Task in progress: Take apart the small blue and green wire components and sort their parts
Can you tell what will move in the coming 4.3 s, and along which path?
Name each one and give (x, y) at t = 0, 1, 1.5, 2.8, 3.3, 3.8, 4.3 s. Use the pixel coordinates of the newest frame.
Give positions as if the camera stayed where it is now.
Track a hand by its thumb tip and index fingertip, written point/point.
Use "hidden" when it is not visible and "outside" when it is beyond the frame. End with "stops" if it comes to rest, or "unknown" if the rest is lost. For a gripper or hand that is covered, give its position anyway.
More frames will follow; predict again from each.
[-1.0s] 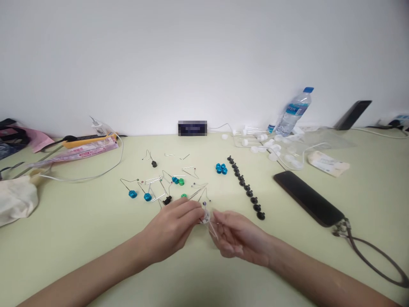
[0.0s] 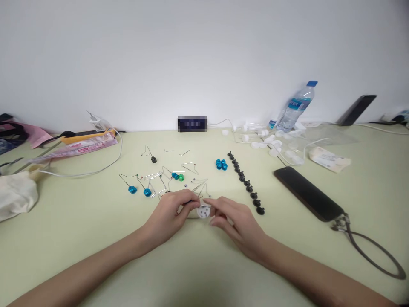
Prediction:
thin silver metal tube: hidden (220, 182) (212, 193) (237, 209) (203, 196) (216, 189) (215, 191)
small blue bell: hidden (197, 206) (199, 206) hidden hidden (171, 195) (172, 187)
left hand: (195, 202)/(198, 211) (204, 196)/(204, 208) (207, 196)/(207, 210) (176, 193)/(173, 205) (177, 199)/(170, 211) (184, 196)/(180, 197) (175, 191)/(176, 187)
right hand: (214, 212)/(202, 208) (225, 189)/(219, 196) (220, 194)/(215, 206) (250, 214)/(246, 221) (209, 199)/(202, 201) (217, 192)/(211, 197) (216, 194)/(210, 198)

